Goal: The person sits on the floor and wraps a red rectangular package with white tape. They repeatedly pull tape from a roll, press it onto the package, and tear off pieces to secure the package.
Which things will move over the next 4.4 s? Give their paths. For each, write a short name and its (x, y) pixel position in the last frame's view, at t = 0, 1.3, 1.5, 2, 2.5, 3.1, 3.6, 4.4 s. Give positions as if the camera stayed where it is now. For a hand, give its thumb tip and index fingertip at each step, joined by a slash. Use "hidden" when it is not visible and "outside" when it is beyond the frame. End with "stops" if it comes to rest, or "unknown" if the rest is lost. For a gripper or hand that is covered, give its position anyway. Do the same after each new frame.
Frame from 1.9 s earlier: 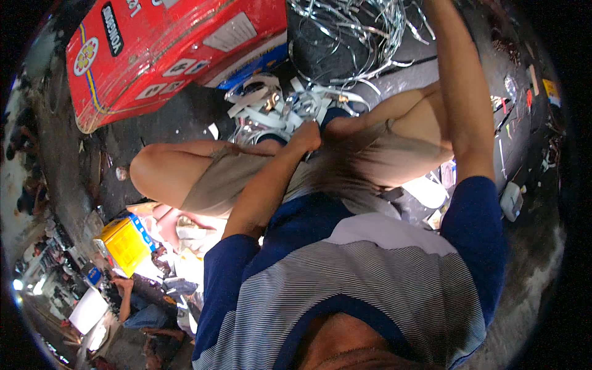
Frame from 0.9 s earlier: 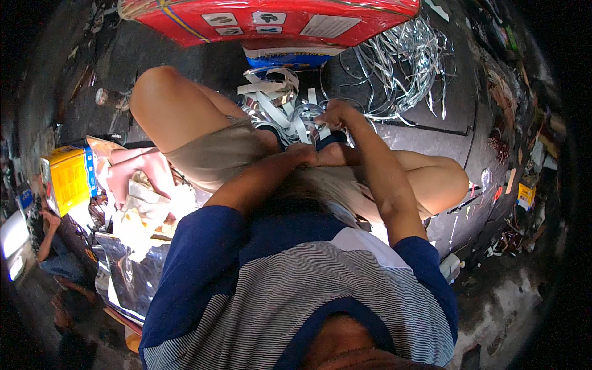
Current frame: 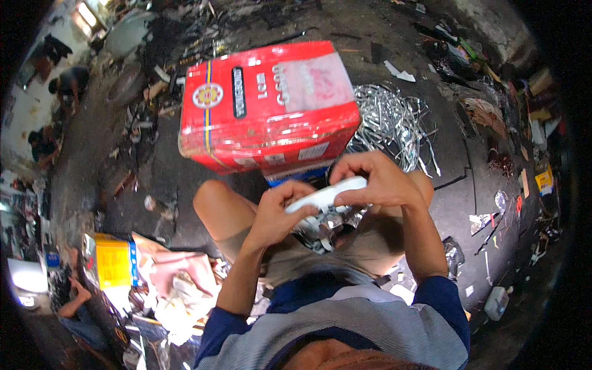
white and silver strip: (324, 196) (237, 100) (237, 98) (238, 99) (233, 102) (235, 105) (238, 107) (348, 129)
left hand: (314, 210)/(312, 196) (328, 87)/(326, 81) (330, 91)/(329, 84) (330, 90)/(328, 86) (329, 86)/(325, 85) (343, 83)/(337, 86) (337, 84)/(337, 82) (338, 86)/(340, 83)
right hand: (338, 203)/(337, 187) (341, 86)/(342, 78) (343, 89)/(343, 82) (342, 88)/(343, 82) (338, 85)/(345, 76) (351, 82)/(355, 89) (345, 57)/(345, 67) (344, 158)/(345, 161)

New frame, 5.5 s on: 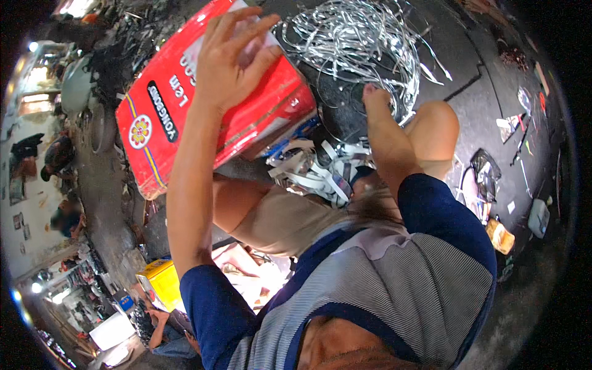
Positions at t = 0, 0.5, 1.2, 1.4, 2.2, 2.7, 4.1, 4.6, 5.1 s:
white and silver strip: hidden hidden (337, 163) (360, 104) (178, 128) (183, 118) (180, 108) (177, 97) (180, 95)
left hand: (277, 46)/(275, 15) (275, 52)/(272, 25) (347, 175)/(348, 160) (327, 181)/(331, 176) (252, 41)/(247, 30) (261, 41)/(254, 33) (259, 40)/(257, 37) (265, 31)/(263, 30) (269, 25)/(268, 24)
right hand: (371, 89)/(376, 92) (328, 149)/(331, 145) (342, 148)/(336, 138) (396, 26)/(389, 24) (266, 34)/(263, 21) (269, 30)/(267, 23) (275, 25)/(280, 19) (277, 11)/(290, 27) outside/(285, 5)

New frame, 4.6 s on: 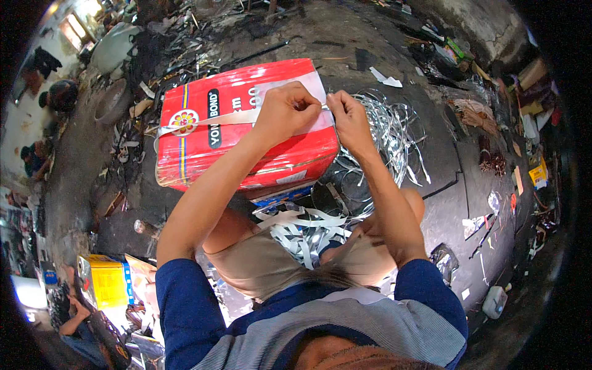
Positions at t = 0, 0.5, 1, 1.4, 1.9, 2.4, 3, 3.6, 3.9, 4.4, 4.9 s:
white and silver strip: (225, 118) (229, 118) (227, 129) (319, 117) (323, 140) (326, 153) (312, 189) hidden hidden hidden hidden
white and silver strip: hidden hidden hidden hidden hidden hidden hidden (342, 219) (315, 233) (237, 235) (212, 149)
left hand: (317, 105)/(315, 103) (322, 101)/(320, 100) (317, 102)/(317, 100) (314, 102)/(314, 99) (315, 103)/(321, 99) (316, 115)/(328, 99) (323, 114)/(330, 92) (333, 221)/(336, 204) (295, 215)/(294, 198) (146, 200)/(135, 181) (113, 129)/(118, 136)
right hand: (329, 94)/(330, 109) (337, 71)/(335, 91) (323, 104)/(321, 110) (320, 164)/(321, 168) (328, 173)/(332, 173) (349, 176)/(351, 177) (327, 201)/(335, 197) (347, 234)/(341, 222) (300, 240)/(303, 220) (308, 252)/(306, 216) (308, 163)/(307, 164)

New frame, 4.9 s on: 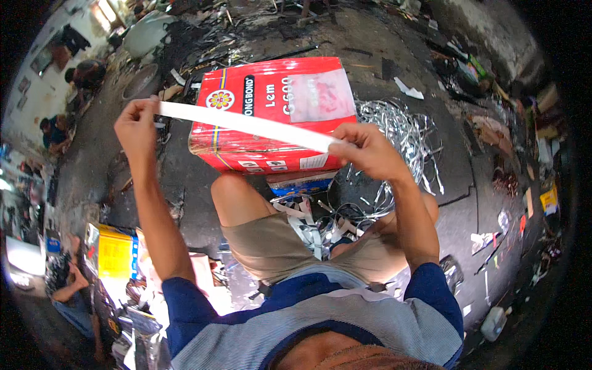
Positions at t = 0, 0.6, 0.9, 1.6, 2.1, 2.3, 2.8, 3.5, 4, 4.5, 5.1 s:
white and silver strip: (245, 124) (242, 112) (244, 109) (242, 106) (243, 109) (239, 109) (248, 110) (249, 117) (345, 131) (348, 141) (362, 173)
left hand: (153, 96)/(156, 103) (318, 96)/(317, 79) (334, 100)/(329, 95) (332, 102)/(327, 99) (330, 100)/(328, 99) (333, 98)/(332, 94) (346, 96)/(344, 95) (343, 98)/(344, 95) (345, 99)/(347, 97) (343, 101)/(350, 97) (341, 116)/(352, 94)
right hand: (330, 147)/(329, 149) (331, 96)/(335, 89) (343, 98)/(344, 92) (343, 97)/(345, 94) (344, 96)/(349, 87) (344, 93)/(353, 98) (359, 91)/(359, 106) (344, 118)/(341, 119) (340, 166)/(344, 172) (351, 170)/(358, 172) (368, 178)/(368, 181)

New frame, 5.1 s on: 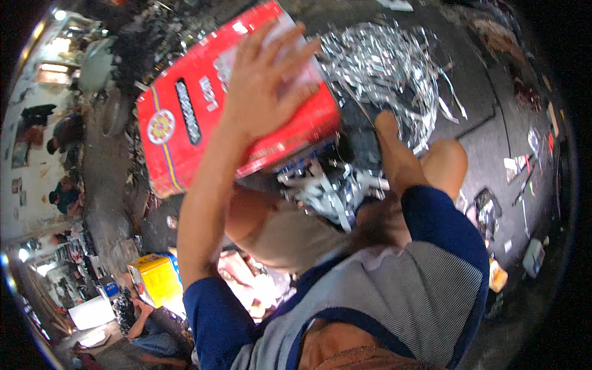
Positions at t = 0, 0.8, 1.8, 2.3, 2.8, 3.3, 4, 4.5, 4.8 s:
white and silver strip: hidden hidden (266, 205) (197, 122) (189, 130) (188, 135) (188, 136) (185, 138) (183, 137)
left hand: (300, 84)/(302, 48) (313, 94)/(317, 60) (258, 211)/(248, 179) (131, 171)/(126, 165) (281, 69)/(271, 57) (277, 75)/(275, 67) (272, 73)/(270, 71) (287, 58)/(283, 57) (297, 53)/(293, 53)
right hand: (371, 114)/(372, 116) (347, 174)/(345, 169) (279, 238)/(262, 206) (272, 69)/(274, 62) (291, 61)/(285, 52) (291, 76)/(301, 66) (283, 64)/(292, 55) (289, 46)/(306, 58) (314, 29)/(315, 56)

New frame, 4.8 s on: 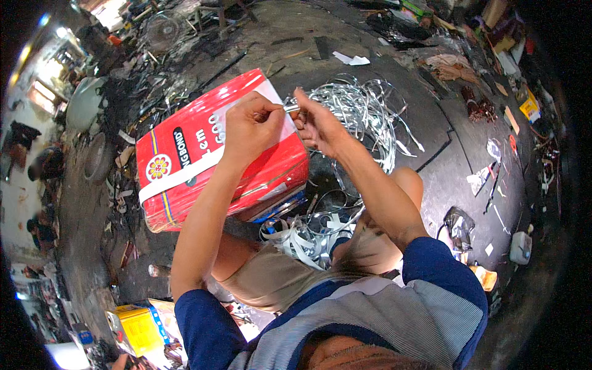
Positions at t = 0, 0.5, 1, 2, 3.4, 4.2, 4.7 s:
white and silver strip: (185, 174) (197, 169) (305, 137) (333, 161) hidden hidden hidden
white and silver strip: hidden hidden hidden hidden (340, 129) (210, 167) (205, 168)
left hand: (282, 111)/(279, 111) (281, 114)/(280, 112) (280, 115)/(281, 112) (285, 130)/(292, 108) (336, 161)/(326, 148) (135, 203)/(133, 192) (152, 179)/(139, 154)
right hand: (295, 91)/(296, 113) (290, 106)/(289, 112) (314, 160)/(316, 162) (345, 163)/(345, 162) (350, 129)/(350, 115) (303, 151)/(303, 146) (275, 132)/(256, 127)

